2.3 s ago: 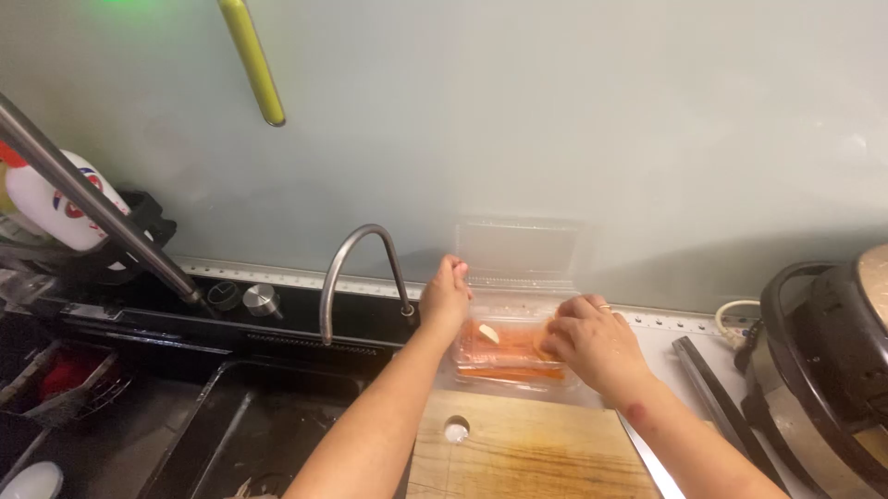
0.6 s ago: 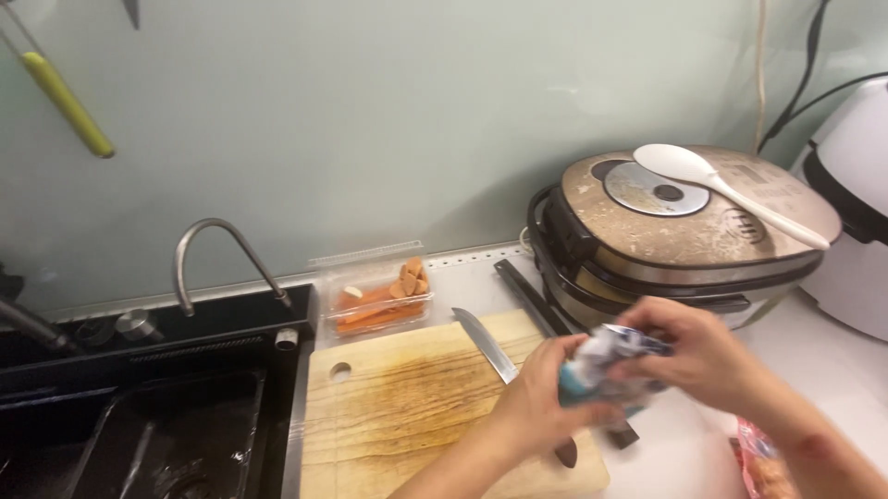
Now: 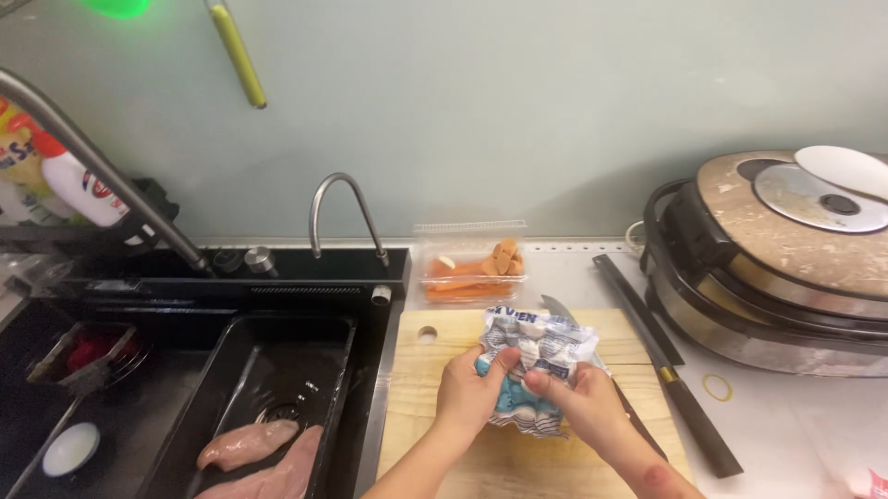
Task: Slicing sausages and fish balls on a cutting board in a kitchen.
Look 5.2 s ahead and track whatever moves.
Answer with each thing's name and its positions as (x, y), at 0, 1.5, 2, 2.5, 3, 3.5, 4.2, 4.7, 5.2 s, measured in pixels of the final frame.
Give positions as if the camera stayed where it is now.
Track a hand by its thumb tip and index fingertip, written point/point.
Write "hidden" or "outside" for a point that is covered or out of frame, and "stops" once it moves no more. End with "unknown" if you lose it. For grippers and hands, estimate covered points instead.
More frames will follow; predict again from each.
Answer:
blue and white plastic fish ball bag: (536, 369) (525, 413) (519, 415) (533, 427) (555, 445) (586, 458) (747, 444) (757, 435) (757, 435)
kitchen knife with wooden handle: (599, 369) (599, 369) (599, 369) (599, 369) (599, 369) (583, 368) (594, 382) (603, 372) (522, 403)
white fish ball: hidden hidden (494, 351) (494, 351) (494, 351) (494, 351) (493, 340) (436, 341) (455, 377)
left hand: (517, 351)/(508, 356) (495, 400)/(505, 408) (506, 403)/(511, 413) (504, 404)/(505, 415) (510, 411)/(516, 428) (530, 403)/(541, 429) (488, 345)/(487, 321) (449, 348)/(433, 334) (476, 382)/(463, 370)
right hand: (533, 378)/(530, 361) (529, 410)/(524, 411) (516, 404)/(510, 413) (524, 414)/(518, 425) (547, 408)/(542, 421) (566, 396)/(566, 402) (704, 391)/(728, 359) (611, 402)/(617, 389) (531, 431)/(543, 419)

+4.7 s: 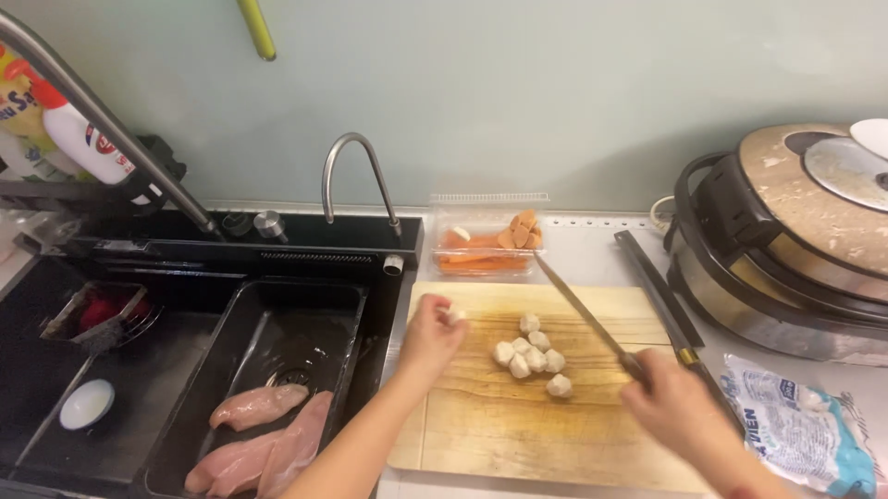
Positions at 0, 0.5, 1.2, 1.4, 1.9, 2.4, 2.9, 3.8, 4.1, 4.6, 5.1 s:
kitchen knife with wooden handle: (620, 353) (536, 381) (525, 387) (521, 386) (520, 388) (519, 392) (508, 382) (544, 389) (544, 392) (543, 397) (557, 356)
white fish ball: (457, 313) (481, 350) (480, 346) (478, 345) (480, 339) (474, 341) (467, 336) (501, 343) stops
left hand: (463, 323)/(447, 308) (492, 358)/(478, 345) (490, 343)/(479, 341) (489, 342)/(481, 343) (486, 343)/(471, 332) (474, 340)/(465, 330) (479, 344)/(470, 339) (500, 342)/(486, 340) (499, 342)/(488, 342) (504, 348)/(489, 341) (512, 349)/(511, 335)
right hand: (629, 383)/(635, 371) (546, 409)/(558, 398) (531, 417)/(544, 411) (523, 412)/(541, 412) (521, 409)/(540, 411) (522, 412)/(539, 421) (506, 401)/(525, 402) (547, 413)/(566, 403) (547, 416)/(565, 410) (546, 420)/(567, 426) (558, 377)/(573, 397)

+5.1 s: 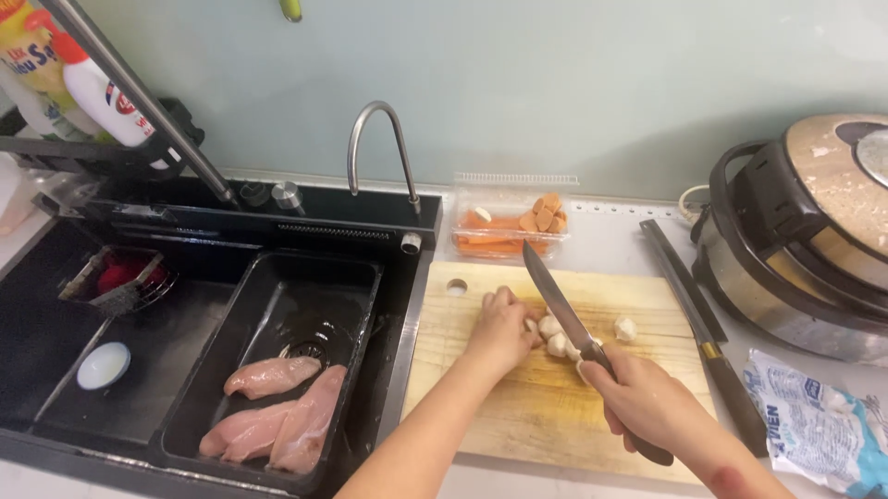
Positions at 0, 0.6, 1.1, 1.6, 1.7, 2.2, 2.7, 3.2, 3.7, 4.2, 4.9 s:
kitchen knife with wooden handle: (584, 345) (553, 345) (585, 330) (561, 326) (563, 327) (614, 344) (631, 337) (633, 343) (602, 358) (540, 373) (520, 360)
white fish ball: (531, 326) (507, 319) (494, 266) (481, 208) stops
white fish ball: (557, 311) (557, 311) (557, 311) (557, 311) (557, 311) (557, 311) (557, 311) (557, 311) (516, 296) (499, 316) (495, 309)
left hand: (535, 335)/(534, 321) (509, 293)/(520, 287) (493, 206)/(496, 196) (528, 257)/(546, 256) (535, 270)/(546, 268) (522, 215)/(506, 217) (567, 330)/(581, 331) (516, 242)/(515, 217) (529, 312)/(522, 300) (500, 317)/(493, 314) (496, 314)/(489, 313)
right hand: (585, 366)/(599, 387) (556, 360)/(550, 381) (581, 352)/(586, 364) (563, 344)/(556, 357) (568, 346)/(556, 359) (618, 370)/(633, 355) (632, 366)/(646, 355) (633, 374)/(644, 370) (591, 377)/(597, 381) (543, 398)/(562, 393) (519, 375)/(537, 385)

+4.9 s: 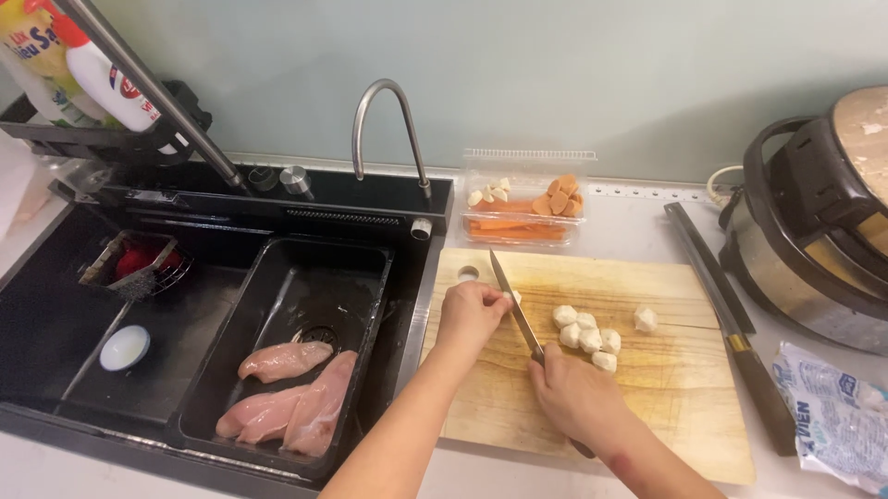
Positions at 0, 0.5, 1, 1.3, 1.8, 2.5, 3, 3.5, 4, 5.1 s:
kitchen knife with wooden handle: (536, 349) (551, 371) (534, 370) (549, 379) (565, 364) (549, 345) (593, 348) (595, 348) (594, 347) (644, 343)
white fish ball: (509, 298) (503, 308) (500, 311) (496, 313) (523, 302) (525, 293) (517, 309) (514, 308) (518, 308) (500, 219)
left hand: (511, 303)/(503, 301) (495, 302)/(489, 301) (495, 309)/(490, 311) (500, 311)/(491, 308) (520, 296)/(508, 301) (522, 301)/(513, 302) (510, 317)/(510, 304) (502, 308)/(512, 293) (505, 307)/(507, 299) (514, 218)/(524, 208)
right hand: (534, 365)/(553, 374) (552, 388)/(566, 404) (535, 387)/(557, 391) (547, 395)/(565, 396) (563, 387)/(588, 398) (550, 367)/(571, 367) (584, 369)/(597, 387) (593, 371)/(602, 385) (591, 368)/(598, 382) (640, 371)/(650, 380)

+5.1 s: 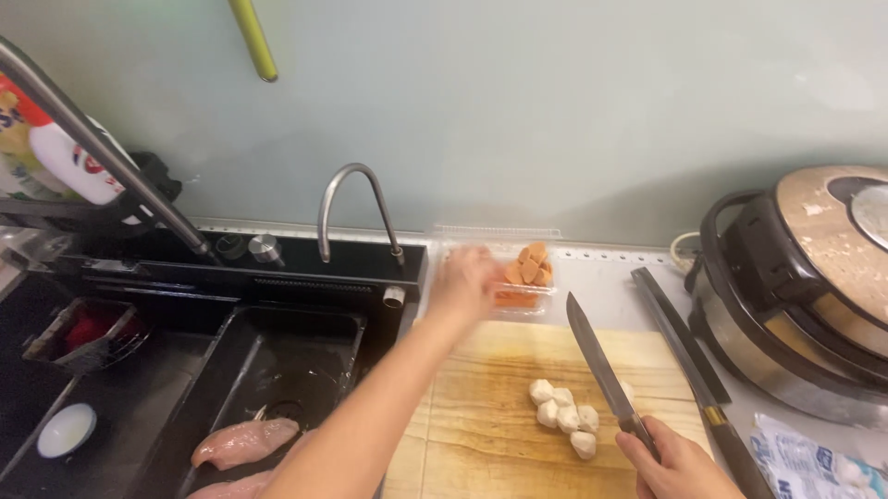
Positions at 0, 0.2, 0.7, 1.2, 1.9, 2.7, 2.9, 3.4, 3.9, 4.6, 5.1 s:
kitchen knife with wooden handle: (622, 410) (626, 416) (611, 395) (601, 367) (546, 434) (546, 450) (545, 442) (531, 443) (544, 466) (558, 440) (577, 467)
white fish ball: (541, 391) (542, 395) (575, 400) (563, 393) (499, 378) (500, 378) (489, 375) (484, 378) (489, 375) (515, 377) (516, 369)
white fish ball: (562, 396) (562, 396) (596, 404) (597, 398) stops
white fish ball: (548, 413) (548, 413) (591, 425) (594, 419) (596, 411) stops
white fish ball: (568, 417) (568, 417) (605, 427) (610, 420) (617, 410) stops
left hand: (490, 283)/(500, 274) (540, 396)/(545, 376) (581, 408)/(576, 390) (567, 395)/(574, 386) (504, 376)/(495, 374) (500, 383)/(486, 373) (489, 378)/(484, 367) (490, 375)/(480, 376) (487, 377)/(481, 378) (514, 372)/(504, 372) (513, 372)/(500, 371)
right hand: (619, 441)/(630, 449) (615, 441)/(628, 455) (581, 439)/(617, 430) (591, 405)/(605, 398) (550, 459)/(563, 451) (547, 469)/(565, 462) (545, 470)/(565, 463) (529, 468)/(550, 474) (545, 487)/outside (557, 464)/(575, 467) (579, 489)/outside

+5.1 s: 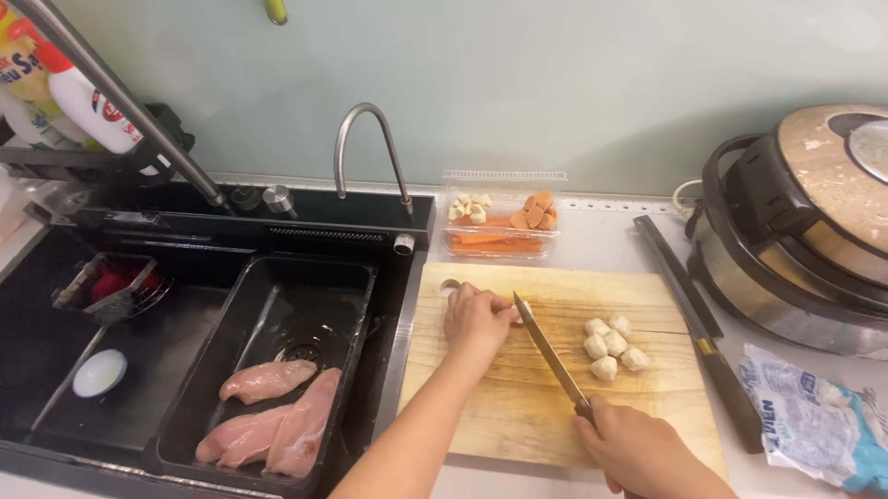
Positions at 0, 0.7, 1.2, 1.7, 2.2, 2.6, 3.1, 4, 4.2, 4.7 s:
kitchen knife with wooden handle: (577, 398) (547, 391) (596, 362) (598, 360) (596, 374) (644, 349) (667, 361) (555, 383) (542, 371) (554, 388)
white fish ball: (519, 312) (514, 312) (553, 326) (522, 279) (492, 234) (468, 198) stops
white fish ball: (619, 324) (619, 324) (619, 324) (619, 324) (619, 324) (603, 311) (583, 295) (511, 323) (513, 324) (506, 323)
left hand: (516, 315)/(503, 315) (487, 323)/(479, 319) (539, 326)/(542, 319) (554, 344)/(562, 342) (489, 212)/(487, 206) (581, 285)/(587, 275) (592, 304)/(583, 291) (515, 327)/(505, 325) (514, 331)/(506, 328) (499, 319)/(492, 315)
right hand: (579, 416)/(595, 434) (550, 411)/(566, 424) (592, 380)/(599, 394) (595, 386)/(599, 372) (594, 400)/(609, 382) (631, 380)/(636, 386) (653, 381)/(654, 396) (553, 401)/(574, 414) (541, 389)/(559, 402) (552, 404)/(570, 419)

